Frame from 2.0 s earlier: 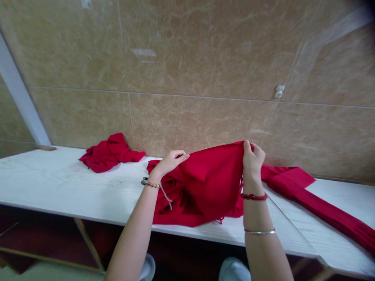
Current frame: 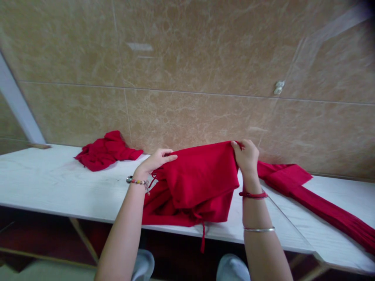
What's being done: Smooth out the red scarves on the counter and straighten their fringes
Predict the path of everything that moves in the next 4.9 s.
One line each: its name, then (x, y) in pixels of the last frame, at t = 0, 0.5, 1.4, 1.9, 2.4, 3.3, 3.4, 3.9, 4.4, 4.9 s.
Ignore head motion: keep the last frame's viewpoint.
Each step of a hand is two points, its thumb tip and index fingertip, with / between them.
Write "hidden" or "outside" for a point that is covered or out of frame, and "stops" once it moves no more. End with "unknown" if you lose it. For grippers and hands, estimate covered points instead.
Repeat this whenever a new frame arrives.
wide red fringed scarf: (195, 183) (190, 194) (189, 194) (188, 192) (192, 192) (193, 193) (194, 192) (193, 182) (197, 187) (201, 182)
left hand: (179, 159)/(175, 161) (192, 165)/(191, 166) (188, 160)/(187, 164) (184, 155)/(181, 158) (193, 161)/(191, 161) (188, 157)/(190, 157) (190, 163)/(192, 162) (167, 135)/(169, 134) (191, 167)/(188, 168) (178, 146)/(174, 155)
right hand: (232, 142)/(233, 147) (197, 162)/(196, 164) (195, 158)/(195, 160) (202, 150)/(200, 152) (204, 146)/(205, 149) (202, 151)/(198, 153) (210, 148)/(204, 149) (221, 137)/(219, 138) (230, 141)/(228, 141) (257, 144)/(257, 142)

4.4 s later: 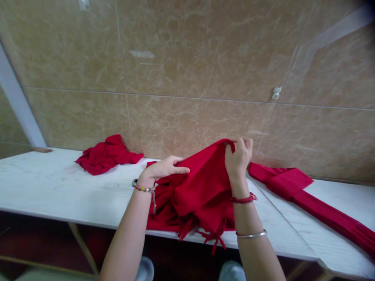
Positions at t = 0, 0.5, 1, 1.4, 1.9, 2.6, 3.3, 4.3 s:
wide red fringed scarf: (198, 191) (201, 186) (192, 202) (195, 197) (192, 200) (190, 201) (189, 201) (189, 204)
left hand: (191, 171)/(189, 172) (179, 150)/(175, 159) (192, 164)/(190, 168) (184, 163)/(182, 168) (189, 166)/(187, 169) (190, 161)/(190, 164) (187, 156)/(187, 160) (178, 154)/(178, 157)
right hand: (230, 145)/(228, 145) (257, 148)/(256, 146) (190, 168)/(186, 165) (225, 146)/(223, 146) (201, 157)/(198, 159) (190, 165)/(187, 156) (195, 166)/(192, 154) (202, 154)/(202, 152)

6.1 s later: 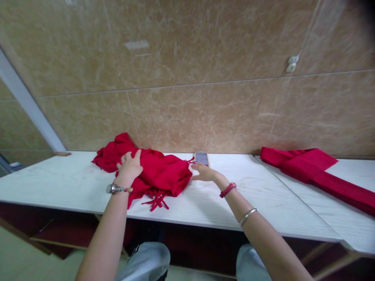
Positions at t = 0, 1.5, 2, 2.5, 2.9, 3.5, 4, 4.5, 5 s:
wide red fringed scarf: (159, 175) (173, 177) (170, 179) (198, 182) (208, 142) (184, 198) (182, 205) (184, 207) (190, 201)
left hand: (133, 165)/(133, 153) (152, 149)/(158, 148) (129, 136)/(133, 131) (134, 148)/(138, 142) (95, 90)/(104, 82) (152, 147)/(157, 147) (177, 176)/(179, 170) (177, 174)/(179, 168) (172, 168)/(175, 166)
right hand: (195, 174)/(193, 166) (203, 158)/(203, 163) (208, 174)/(207, 174) (247, 142)/(252, 151) (309, 112)/(308, 118) (245, 153)/(240, 154) (227, 185)/(219, 177) (231, 180)/(226, 174) (254, 168)/(253, 169)

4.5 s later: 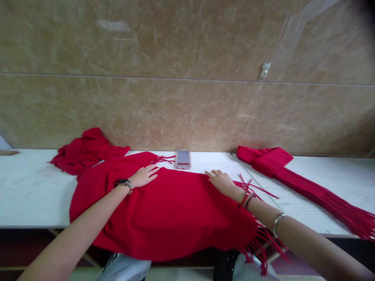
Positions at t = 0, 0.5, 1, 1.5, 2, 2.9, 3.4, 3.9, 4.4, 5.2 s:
wide red fringed scarf: (164, 209) (171, 203) (172, 191) (164, 193) (161, 193) (165, 192) (163, 195) (164, 192) (163, 198) (163, 198)
left hand: (157, 176)/(160, 169) (152, 169)/(156, 166) (153, 149)/(154, 144) (163, 164)/(166, 158) (160, 166)/(164, 161) (168, 181)/(166, 172) unknown
right hand: (211, 179)/(207, 173) (231, 166)/(230, 168) (217, 145)/(215, 142) unknown

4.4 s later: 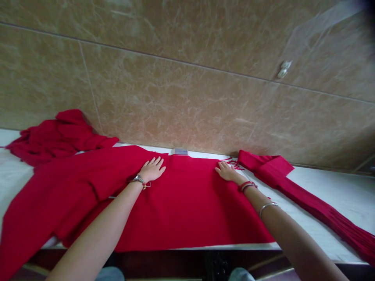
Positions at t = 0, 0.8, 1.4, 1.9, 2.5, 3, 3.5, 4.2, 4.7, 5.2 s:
wide red fringed scarf: (152, 203) (153, 203) (146, 197) (144, 197) (142, 200) (141, 198) (143, 198) stops
left hand: (165, 167)/(163, 160) (165, 167)/(164, 160) (162, 167)/(161, 159) (161, 167)/(161, 160) (155, 168)/(154, 162) stops

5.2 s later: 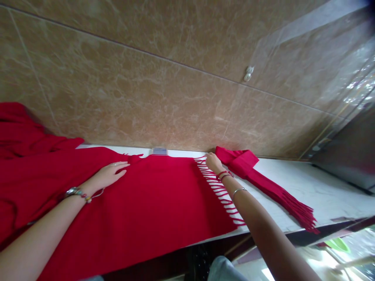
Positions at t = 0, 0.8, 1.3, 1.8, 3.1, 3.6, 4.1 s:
right hand: (206, 160)/(203, 159) (198, 160)/(195, 157) (194, 170)/(191, 164) (199, 193)/(197, 181) (181, 174)/(180, 168) (171, 166)/(170, 159) unknown

